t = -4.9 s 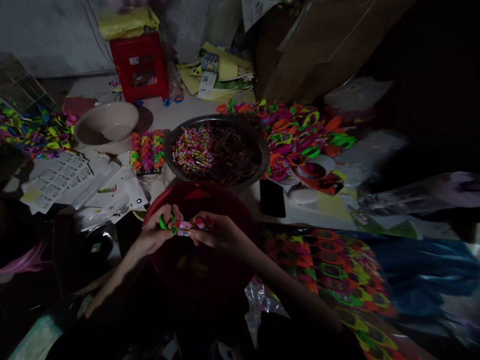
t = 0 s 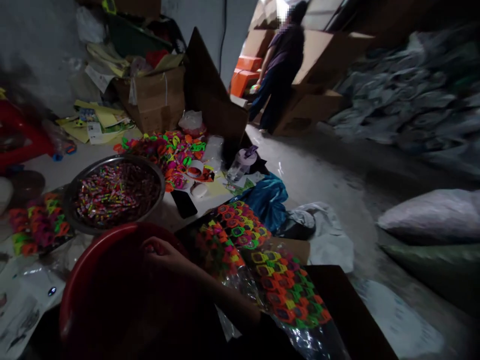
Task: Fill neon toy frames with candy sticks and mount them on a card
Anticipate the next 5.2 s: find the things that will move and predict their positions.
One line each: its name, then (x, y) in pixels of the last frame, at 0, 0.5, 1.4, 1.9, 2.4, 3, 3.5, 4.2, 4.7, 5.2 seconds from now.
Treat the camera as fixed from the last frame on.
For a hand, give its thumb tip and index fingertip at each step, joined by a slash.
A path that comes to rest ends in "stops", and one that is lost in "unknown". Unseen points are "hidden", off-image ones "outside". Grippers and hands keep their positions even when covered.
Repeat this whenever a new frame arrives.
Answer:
green toy watch frame: hidden hidden (97, 297) (89, 300) hidden hidden (74, 308) (67, 319) (73, 311) (84, 305)
yellow toy watch frame: hidden hidden (132, 292) (140, 274) (134, 275) (123, 300) (109, 292) (107, 291) (105, 291) (164, 148)
yellow toy watch frame: hidden hidden (108, 287) (99, 291) (120, 309) (97, 300) (83, 300) (77, 311) (82, 304) (89, 306)
handful of candy sticks: (150, 248) (164, 252) (139, 284) (137, 287) (135, 290) (134, 284) (126, 296) (119, 301) (117, 296) (179, 178)
right hand: (146, 257)/(142, 249) (158, 260)/(156, 252) (129, 301)/(130, 288) (133, 289)/(134, 284) (132, 294)/(129, 294) (129, 300)/(125, 292) (114, 306)/(116, 295) (110, 303)/(107, 299) (115, 297)/(118, 299) (169, 177)/(167, 174)

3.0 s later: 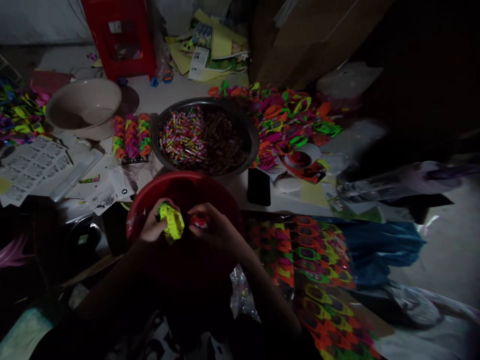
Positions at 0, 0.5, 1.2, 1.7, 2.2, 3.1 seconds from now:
green toy watch frame: hidden (145, 207) (141, 211) (143, 208) (153, 209) (175, 213)
yellow toy watch frame: (175, 224) (166, 211) (165, 210) (163, 209) (317, 83) hidden
yellow toy watch frame: (166, 213) (153, 205) (148, 211) (150, 208) (156, 213) (170, 223)
handful of candy sticks: (199, 221) (187, 225) (182, 225) (176, 219) (302, 141) (196, 212)
left hand: (177, 224)/(173, 210) (160, 204)/(152, 201) (159, 207)/(144, 204) (164, 207)/(152, 202) unknown
right hand: (192, 229)/(189, 222) (177, 226)/(179, 219) (174, 221)/(174, 217) (175, 219)/(176, 222) (289, 133)/(284, 129) (194, 218)/(189, 210)

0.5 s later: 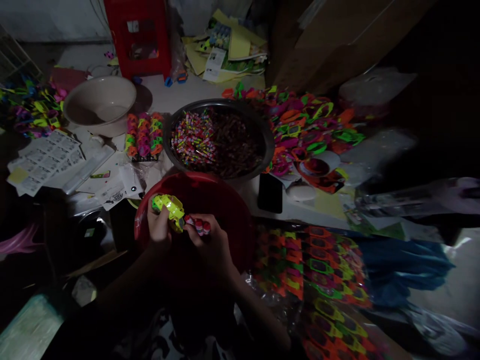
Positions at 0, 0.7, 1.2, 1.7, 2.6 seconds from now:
green toy watch frame: (156, 204) (152, 208) (154, 205) (164, 207) (187, 212)
yellow toy watch frame: (175, 210) (175, 209) (172, 207) (348, 85) hidden
yellow toy watch frame: (163, 203) (159, 208) (161, 206) (167, 211) (181, 222)
handful of candy sticks: (198, 225) (193, 225) (186, 219) (326, 146) (209, 213)
right hand: (187, 225)/(189, 219) (184, 221)/(185, 216) (185, 219)/(185, 221) (312, 137)/(306, 133) (206, 218)/(201, 211)

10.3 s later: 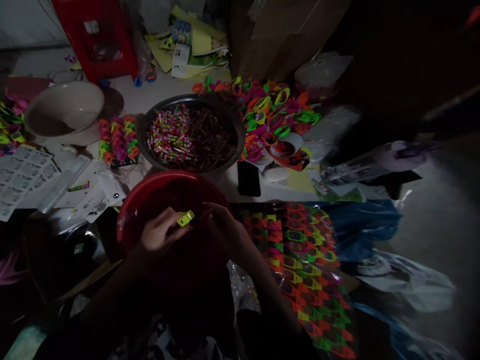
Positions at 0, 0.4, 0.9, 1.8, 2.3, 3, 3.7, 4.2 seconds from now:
yellow toy watch frame: (185, 218) (180, 216) (177, 213) (227, 166) hidden hidden hidden hidden
yellow toy watch frame: hidden hidden hidden (151, 235) (171, 244) (162, 242) (160, 238) (163, 237)
left hand: (188, 225)/(185, 224) (186, 225)/(181, 223) (179, 221)/(178, 220) (162, 213)/(162, 209) (165, 235)/(170, 233) (171, 234)/(176, 231) stops
right hand: (205, 222)/(200, 206) (196, 228)/(183, 218) (191, 224)/(183, 220) (240, 176)/(236, 177) (191, 168)/(184, 162) (178, 162)/(176, 163) (176, 157)/(173, 156) (169, 154)/(168, 153)

